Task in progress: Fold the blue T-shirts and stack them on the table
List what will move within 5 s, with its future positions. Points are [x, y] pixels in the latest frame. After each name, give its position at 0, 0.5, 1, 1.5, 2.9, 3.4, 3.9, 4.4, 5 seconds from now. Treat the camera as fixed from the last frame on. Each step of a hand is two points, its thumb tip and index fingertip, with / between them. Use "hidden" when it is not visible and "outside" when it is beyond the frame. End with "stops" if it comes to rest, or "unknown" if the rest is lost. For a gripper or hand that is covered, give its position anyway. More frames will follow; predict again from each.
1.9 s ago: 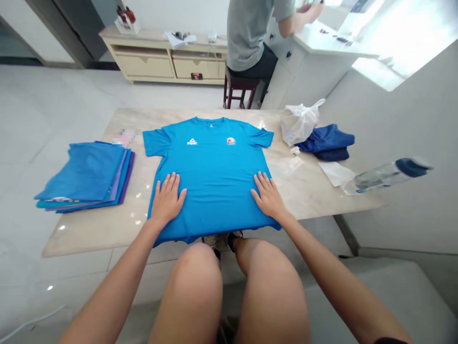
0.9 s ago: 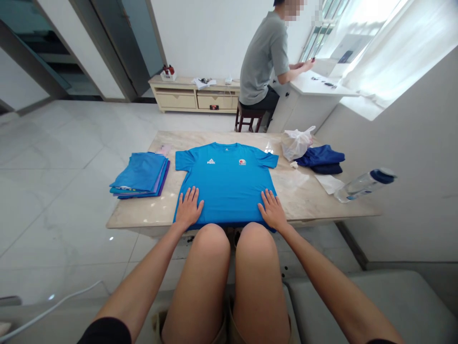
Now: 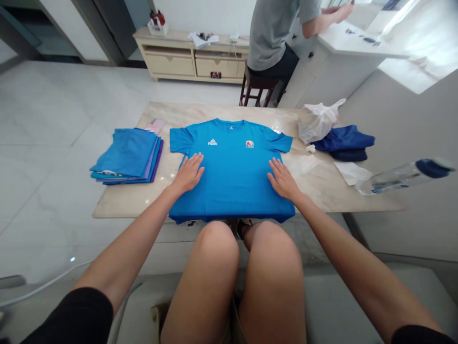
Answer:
bright blue T-shirt with white print: [230, 169] [230, 171] [228, 174] [228, 178] [226, 184] stops
left hand: [202, 168]/[203, 156] [203, 179]/[204, 165] [200, 192]/[202, 177] [201, 189]/[203, 174] [205, 191]/[207, 178] [205, 190]/[208, 178] [205, 191]/[208, 178] [199, 188]/[202, 179] [174, 160]/[167, 161]
right hand: [269, 175]/[269, 161] [266, 184]/[267, 169] [267, 203]/[269, 186] [265, 186]/[263, 175] [293, 160]/[294, 162] [274, 150]/[274, 152] [288, 155]/[285, 159] [292, 172]/[290, 177] [291, 173]/[290, 178]

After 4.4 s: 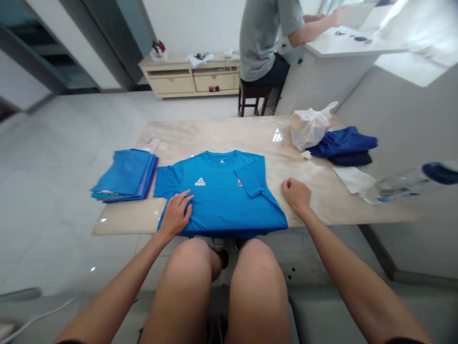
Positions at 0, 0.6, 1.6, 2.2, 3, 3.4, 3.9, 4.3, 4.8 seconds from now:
left hand: [189, 203]/[194, 195] [168, 177]/[162, 178] [190, 188]/[189, 188] [201, 173]/[202, 173] [198, 178]/[200, 171] [199, 192]/[201, 179] [198, 193]/[202, 186] [200, 194]/[204, 181] [173, 240]/[181, 218]
right hand: [287, 181]/[287, 186] [286, 182]/[286, 188] [288, 183]/[288, 187] [288, 183]/[289, 187] [289, 183]/[290, 188] [268, 184]/[269, 183] [252, 193]/[253, 196] [241, 183]/[239, 171] [278, 236]/[266, 219]

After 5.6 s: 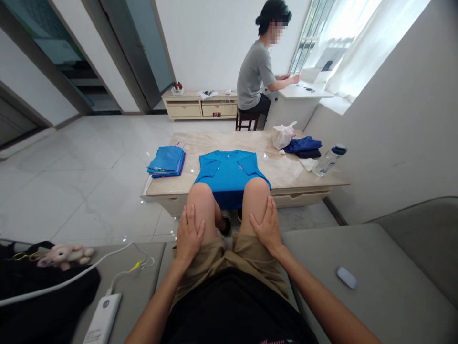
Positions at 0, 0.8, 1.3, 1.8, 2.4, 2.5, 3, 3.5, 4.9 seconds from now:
left hand: [202, 220]/[193, 205] [163, 231]/[156, 222] [179, 234]/[182, 227] [178, 234]/[181, 227] [178, 235]/[181, 229] [178, 236]/[182, 229] [193, 232]/[198, 229] [216, 235]/[224, 227] [214, 170]/[215, 167]
right hand: [252, 213]/[270, 196] [277, 214]/[300, 204] [305, 223]/[324, 223] [304, 220]/[322, 220] [299, 219]/[322, 215] [293, 216]/[315, 211] [279, 212]/[297, 204] [272, 214]/[291, 204] [258, 183]/[261, 172]

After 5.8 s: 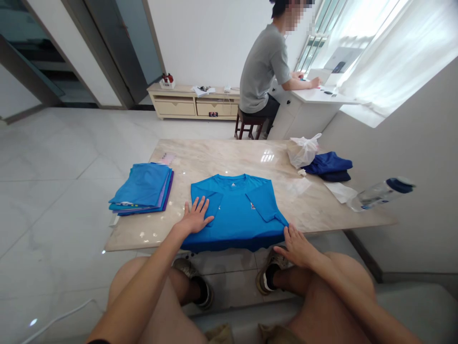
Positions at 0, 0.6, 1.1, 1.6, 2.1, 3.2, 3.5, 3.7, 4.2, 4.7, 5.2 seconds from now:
bright blue T-shirt with white print: [234, 214] [234, 215] [234, 217] [235, 217] [232, 199] [235, 208] [235, 212] stops
left hand: [212, 215]/[208, 200] [202, 194]/[196, 183] [200, 198]/[197, 191] [199, 197]/[194, 193] [198, 147]/[198, 147] [187, 218]/[191, 217] [183, 232]/[186, 232] [184, 231]/[187, 230] [207, 212]/[204, 200] [194, 185]/[197, 183] [192, 180]/[196, 177]
right hand: [273, 242]/[281, 228] [262, 190]/[260, 178] [267, 196]/[263, 188] [263, 194]/[266, 192] [263, 144]/[261, 144] [289, 211]/[290, 211] [293, 225]/[294, 224] [292, 221]/[294, 222] [270, 207]/[268, 196] [265, 192]/[266, 191] [252, 190]/[253, 191]

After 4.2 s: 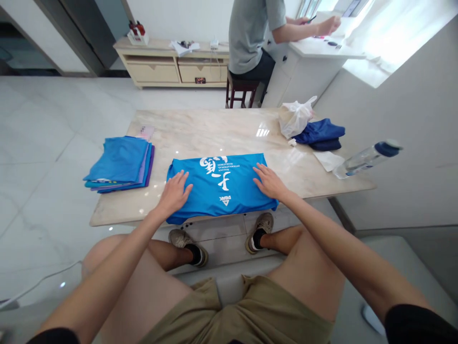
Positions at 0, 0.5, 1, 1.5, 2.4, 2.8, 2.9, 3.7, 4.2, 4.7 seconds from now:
left hand: [191, 185]/[188, 174] [177, 160]/[181, 158] [175, 154]/[180, 151] [172, 152]/[172, 153] [176, 154]/[174, 156] [178, 151]/[177, 149] [178, 153]/[177, 149] [178, 155]/[179, 155] [173, 152]/[174, 155] [171, 154]/[173, 152]
right hand: [257, 178]/[255, 168] [252, 164]/[254, 163] [239, 162]/[241, 164] [239, 165]/[240, 165] stops

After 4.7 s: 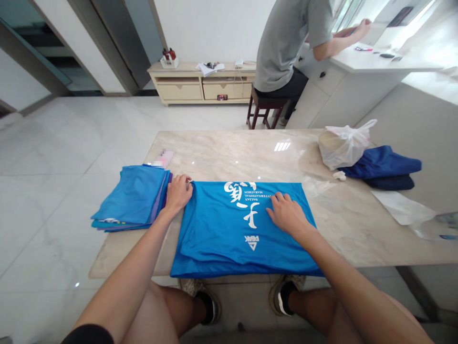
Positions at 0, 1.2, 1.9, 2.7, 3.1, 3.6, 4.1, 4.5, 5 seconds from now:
left hand: [190, 184]/[191, 181] [202, 183]/[197, 180] [195, 182]/[192, 177] [218, 211]/[216, 198] [225, 223]/[221, 202] [224, 212]/[213, 193] [204, 234]/[203, 223] [238, 248]/[239, 248] [240, 245]/[239, 244]
right hand: [269, 207]/[272, 202] [269, 207]/[271, 201] [268, 207]/[272, 202] [307, 188]/[307, 191] [300, 189]/[300, 194] [281, 195]/[288, 183] [311, 224]/[305, 221] [276, 254]/[272, 250] [270, 251]/[268, 246]

